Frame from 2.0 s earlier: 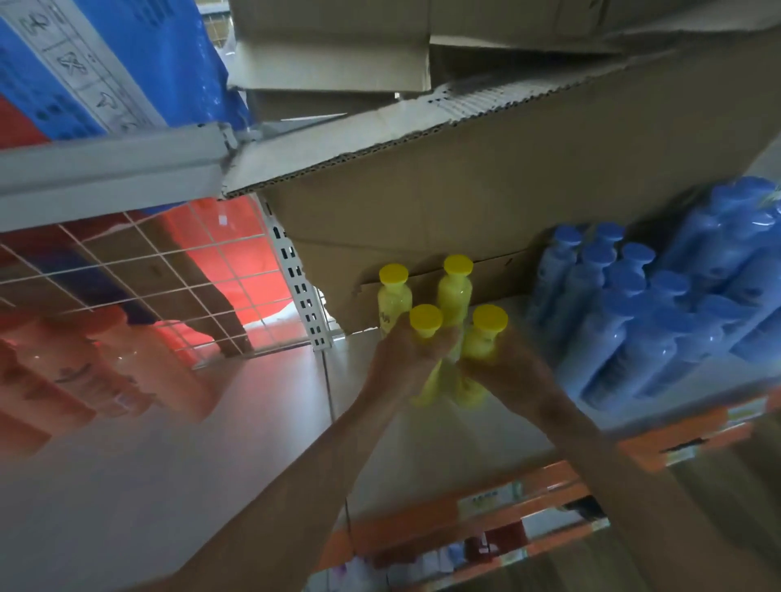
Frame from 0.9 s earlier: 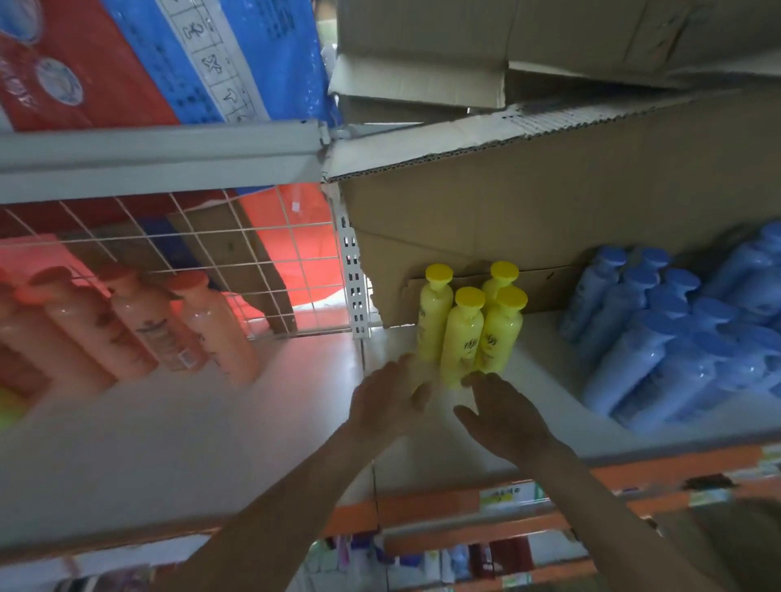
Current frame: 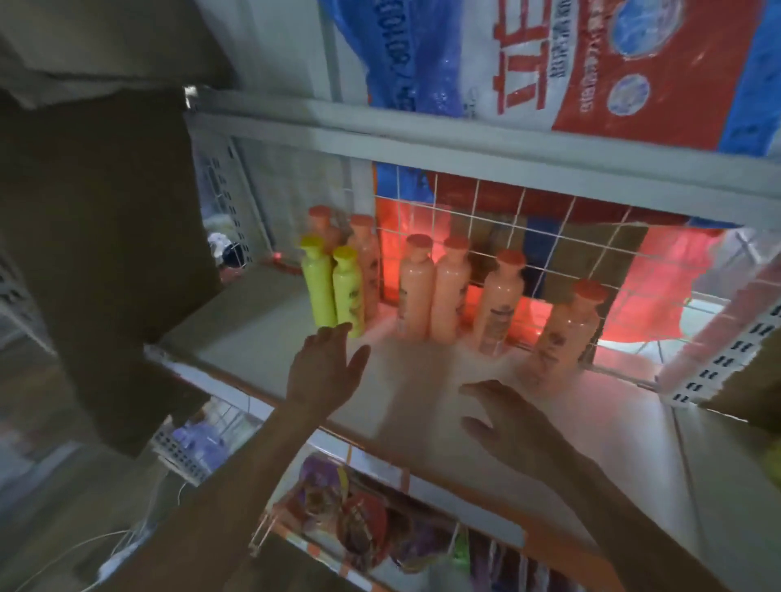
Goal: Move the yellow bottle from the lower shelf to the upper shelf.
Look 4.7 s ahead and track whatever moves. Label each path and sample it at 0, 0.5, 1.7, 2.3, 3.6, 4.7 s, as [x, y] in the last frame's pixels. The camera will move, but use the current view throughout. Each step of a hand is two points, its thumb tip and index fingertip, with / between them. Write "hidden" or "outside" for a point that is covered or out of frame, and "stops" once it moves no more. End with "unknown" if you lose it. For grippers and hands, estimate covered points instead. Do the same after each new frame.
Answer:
yellow bottle: [318, 283] [318, 283] [363, 312] [643, 431] outside outside
yellow bottle: [349, 292] [349, 292] [410, 342] [712, 471] outside outside
left hand: [366, 348]/[346, 334] [310, 283]/[293, 262] [378, 305]/[375, 298] [694, 420]/[660, 417] outside outside/[763, 469]
right hand: [463, 417]/[458, 384] [351, 311]/[358, 276] [394, 339]/[406, 336] [705, 459]/[702, 446] outside outside

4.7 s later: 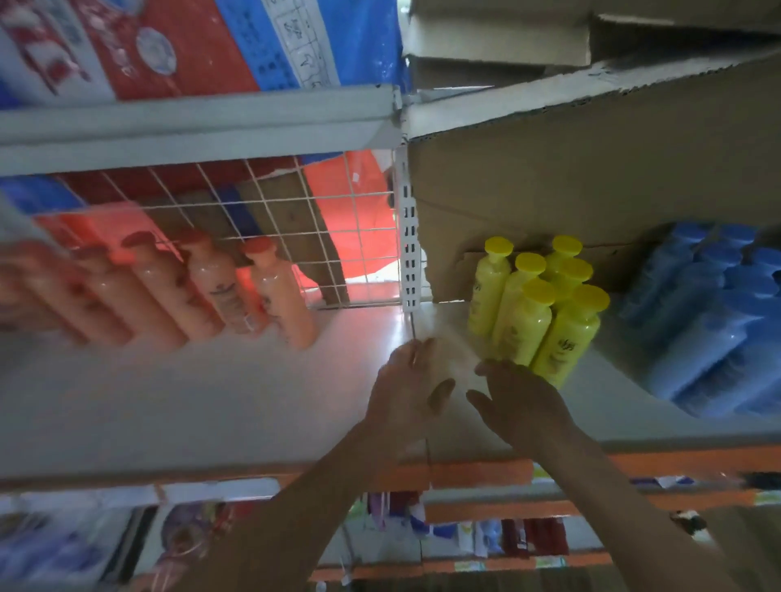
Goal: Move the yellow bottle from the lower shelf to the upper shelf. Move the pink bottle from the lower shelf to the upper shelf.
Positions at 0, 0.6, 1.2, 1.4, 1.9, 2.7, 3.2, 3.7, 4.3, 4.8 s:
pink bottle: [129, 299] [129, 299] [129, 299] [129, 299] [129, 299] [116, 286] [126, 291] [130, 295] stops
left hand: [449, 378]/[434, 339] [218, 372]/[189, 342] [195, 320]/[184, 291] [152, 324]/[146, 306] [102, 328]/[73, 290] [123, 304]/[107, 262] [137, 316]/[116, 278] [140, 328]/[128, 298] [144, 335]/[134, 306] [149, 330]/[134, 310]
right hand: [468, 383]/[476, 363] [290, 348]/[296, 308] [272, 329]/[296, 299] [248, 337]/[260, 329] [159, 317]/[156, 287] [132, 258]/[141, 233] [121, 260]/[154, 235] [128, 263]/[141, 228] [148, 295]/[175, 259] [162, 323]/[184, 299]

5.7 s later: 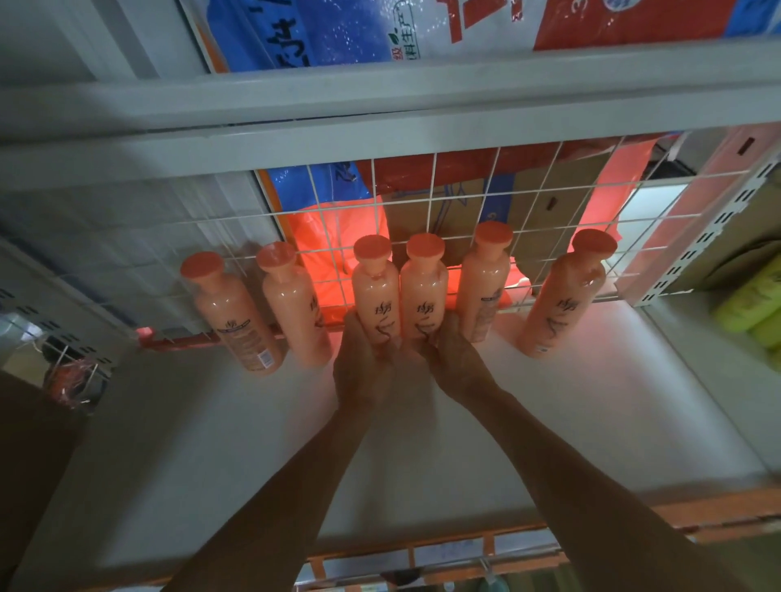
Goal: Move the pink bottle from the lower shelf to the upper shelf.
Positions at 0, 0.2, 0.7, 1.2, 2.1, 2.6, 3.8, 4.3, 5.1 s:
pink bottle: [233, 314] [233, 314] [233, 314] [233, 314] [232, 310] [237, 335] [380, 328] [376, 336] [371, 341]
pink bottle: [294, 304] [294, 304] [294, 304] [294, 304] [295, 300] [294, 317] [432, 332] stops
pink bottle: [377, 294] [373, 292] [372, 291] [368, 268] stops
pink bottle: [422, 290] [417, 288] [413, 289] [398, 283] stops
left hand: [398, 338]/[370, 314] [394, 342]/[367, 309] [394, 339]/[367, 307] [389, 366]/[362, 325] [264, 349]/[228, 318] [271, 375]/[241, 341] [398, 383]/[369, 344] [385, 389]/[356, 352] [390, 395]/[371, 358]
right hand: [416, 337]/[434, 319] [411, 335]/[430, 316] [411, 335]/[430, 314] [417, 364]/[440, 325] [305, 347]/[318, 304] [290, 359]/[303, 333] [397, 377]/[448, 338] [412, 382]/[440, 341] [411, 385]/[435, 340]

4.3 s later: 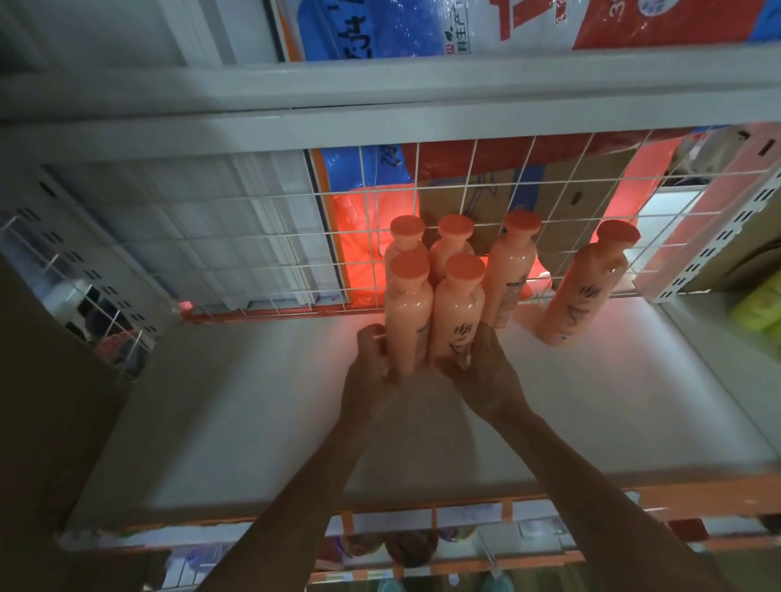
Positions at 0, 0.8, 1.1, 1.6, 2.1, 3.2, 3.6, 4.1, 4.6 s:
pink bottle: [408, 312] [403, 315] [407, 308] [406, 311] [406, 308] [414, 297] stops
pink bottle: [458, 312] [456, 313] [456, 311] [455, 310] [453, 310] [461, 296] stops
left hand: [412, 364]/[385, 329] [417, 369]/[400, 335] [430, 360]/[396, 331] [420, 364]/[391, 330] [418, 363]/[396, 330] [412, 393]/[397, 368] [530, 396]/[517, 339] [522, 325]/[492, 278] [530, 307]/[496, 301]
right hand: [438, 359]/[465, 322] [437, 361]/[461, 321] [438, 359]/[459, 322] [441, 362]/[459, 342] [438, 361]/[460, 340] [456, 365]/[471, 336] [543, 363]/[559, 329] [580, 330]/[602, 293] [566, 318]/[582, 288]

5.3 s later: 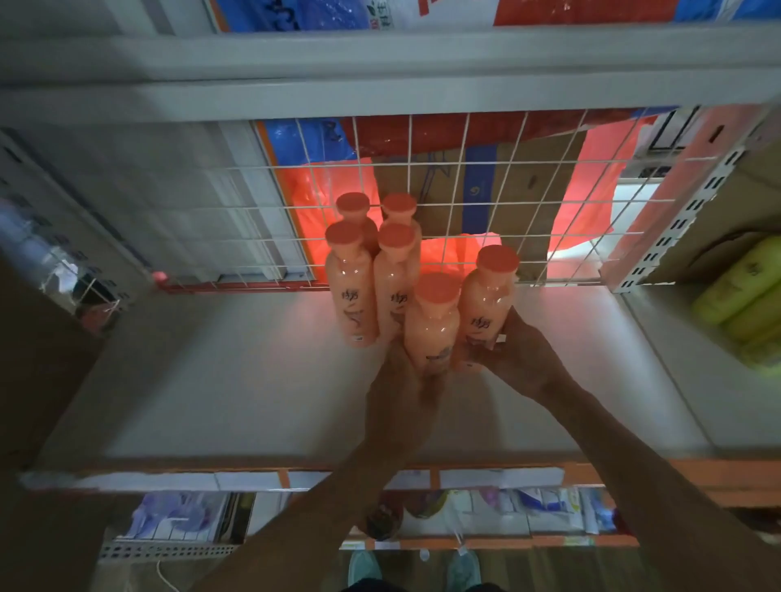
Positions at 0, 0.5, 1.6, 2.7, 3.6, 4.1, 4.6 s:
pink bottle: [431, 330] [348, 324] [349, 324] [356, 318] [355, 315] [358, 313] [361, 314]
pink bottle: [484, 306] [418, 320] [415, 325] [405, 321] [404, 316] [407, 313] [411, 313]
left hand: [446, 367]/[413, 333] [379, 361]/[336, 336] [379, 370]/[343, 339] [370, 376]/[350, 345] [376, 368]/[351, 309] [378, 363]/[354, 305] [378, 367]/[360, 307]
right hand: [458, 352]/[482, 311] [397, 372]/[414, 325] [393, 373]/[412, 329] [383, 379]/[412, 353] [372, 370]/[399, 320] [377, 368]/[395, 296] [385, 366]/[396, 296]

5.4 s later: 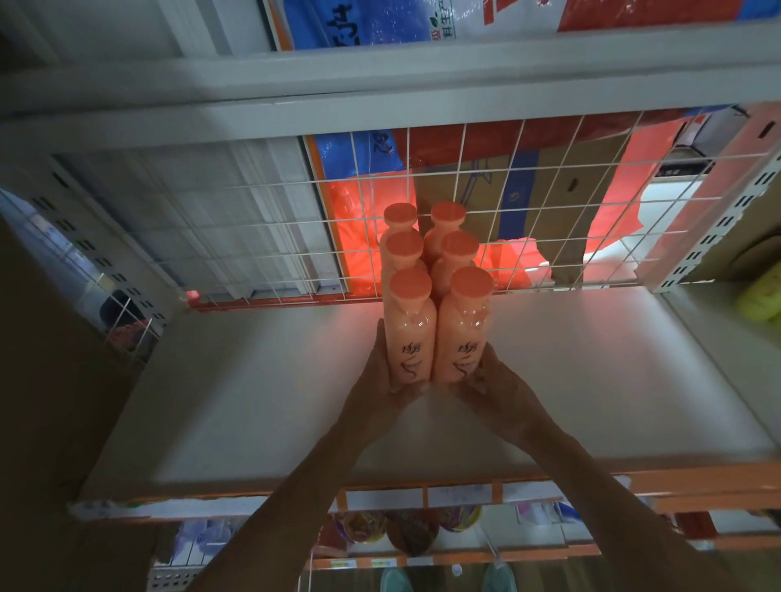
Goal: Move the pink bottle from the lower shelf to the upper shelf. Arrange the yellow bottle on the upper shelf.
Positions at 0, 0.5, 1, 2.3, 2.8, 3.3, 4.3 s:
yellow bottle: hidden hidden hidden outside outside outside [627, 265]
yellow bottle: hidden hidden hidden outside outside outside [681, 258]
left hand: [425, 381]/[402, 325] [430, 385]/[407, 333] [421, 419]/[396, 397] outside outside outside [634, 300]/[638, 256]
right hand: [447, 382]/[457, 336] [451, 382]/[455, 345] [494, 403]/[506, 355] outside outside outside [659, 291]/[653, 268]

